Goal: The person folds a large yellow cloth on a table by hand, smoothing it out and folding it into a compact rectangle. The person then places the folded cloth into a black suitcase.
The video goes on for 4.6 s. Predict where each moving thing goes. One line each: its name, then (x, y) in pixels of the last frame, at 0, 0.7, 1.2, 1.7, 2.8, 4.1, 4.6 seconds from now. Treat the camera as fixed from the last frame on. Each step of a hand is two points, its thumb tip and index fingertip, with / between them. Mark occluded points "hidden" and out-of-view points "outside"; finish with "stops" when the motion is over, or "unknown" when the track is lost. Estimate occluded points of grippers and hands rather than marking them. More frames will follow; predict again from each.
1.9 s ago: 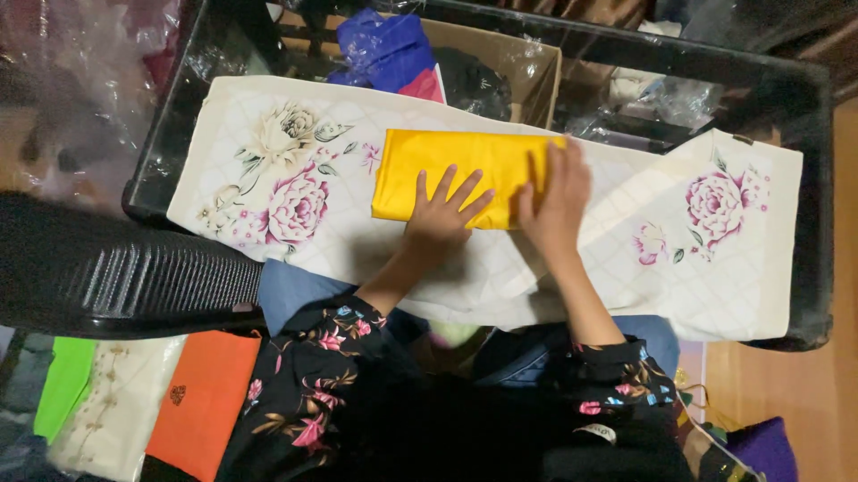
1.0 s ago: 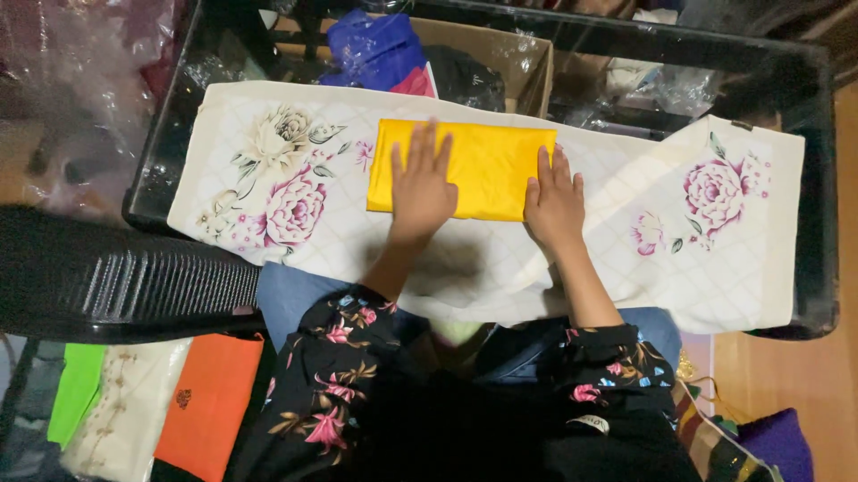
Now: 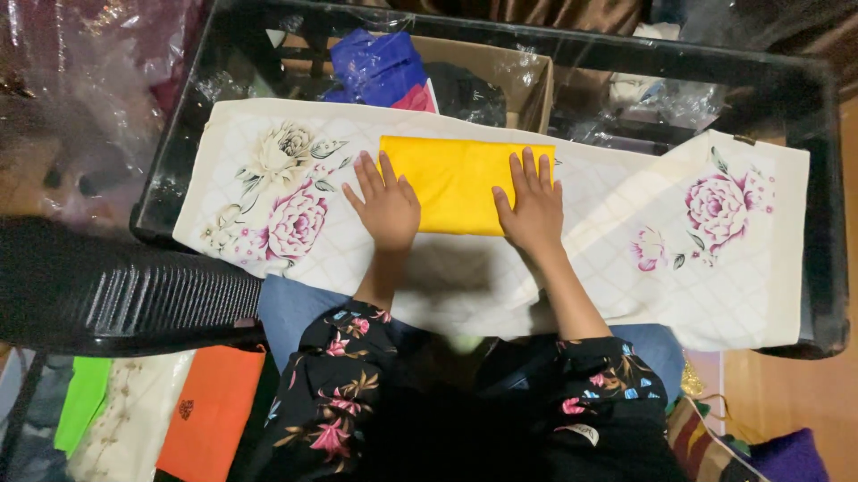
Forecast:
folded yellow cloth: (464, 186) (453, 178) (429, 99) (461, 186) (466, 197) (462, 194) (462, 156)
left hand: (402, 181)/(385, 154) (472, 215)/(493, 177) (423, 135)/(405, 121) (428, 199)/(430, 197) (478, 205)/(480, 182) (458, 241)/(484, 203) (453, 171)/(481, 151)
right hand: (497, 189)/(512, 158) (536, 166)/(531, 142) (580, 157)/(587, 124) (526, 187)/(562, 153) (476, 205)/(475, 170) (491, 203)/(485, 173) (550, 190)/(574, 141)

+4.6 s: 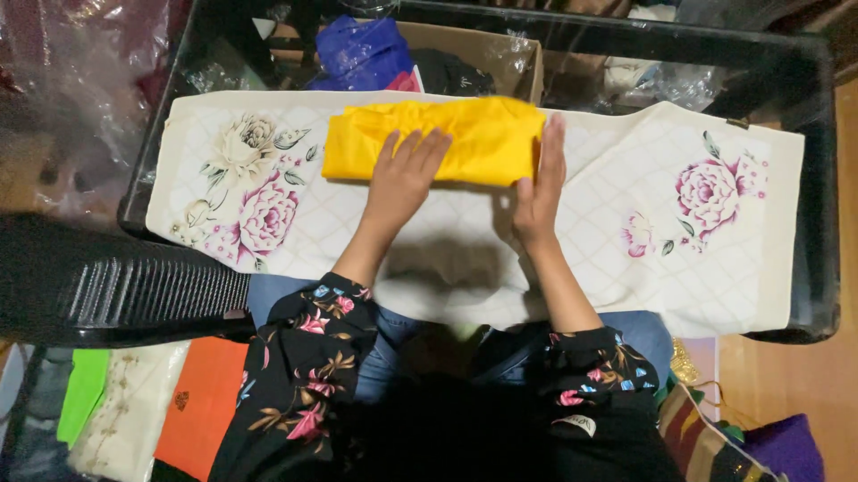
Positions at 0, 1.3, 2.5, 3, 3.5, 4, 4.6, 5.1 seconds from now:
folded yellow cloth: (434, 142) (408, 220) (26, 458) (129, 416) (209, 396) (176, 401) (153, 405) (165, 375)
left hand: (428, 158)/(454, 136) (405, 247)/(381, 241) (66, 476)/(61, 467) (135, 445)/(151, 425) (220, 422)/(237, 411) (175, 427)/(198, 410) (172, 431)/(172, 426) outside/(181, 444)
right hand: (523, 175)/(548, 123) (432, 235)/(443, 202) (168, 378)/(149, 371) (181, 380)/(179, 331) (242, 359)/(244, 342) (228, 362)/(225, 347) (180, 368)/(184, 349) (168, 376)/(180, 360)

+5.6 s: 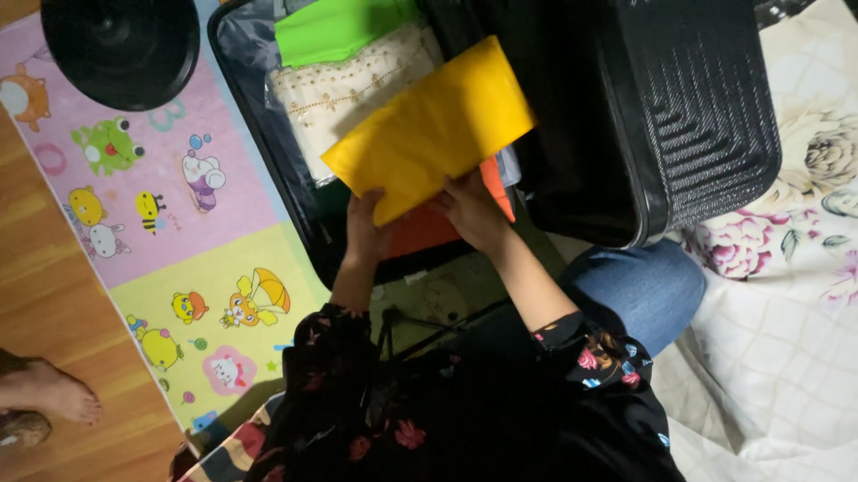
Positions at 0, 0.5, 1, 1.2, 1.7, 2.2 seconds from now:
folded yellow cloth: (432, 130) (386, 94) (384, 88) (379, 85) (349, 38) (354, 10)
left hand: (396, 211)/(385, 191) (342, 131)/(328, 120) (350, 120)/(341, 93) (393, 130)/(402, 83) (378, 69)/(371, 30) (393, 51)/(380, 25)
right hand: (438, 174)/(456, 152) (420, 166)/(422, 122) (430, 157)/(421, 125) (431, 160)/(422, 129) (429, 160)/(422, 127) (438, 163)/(433, 126)

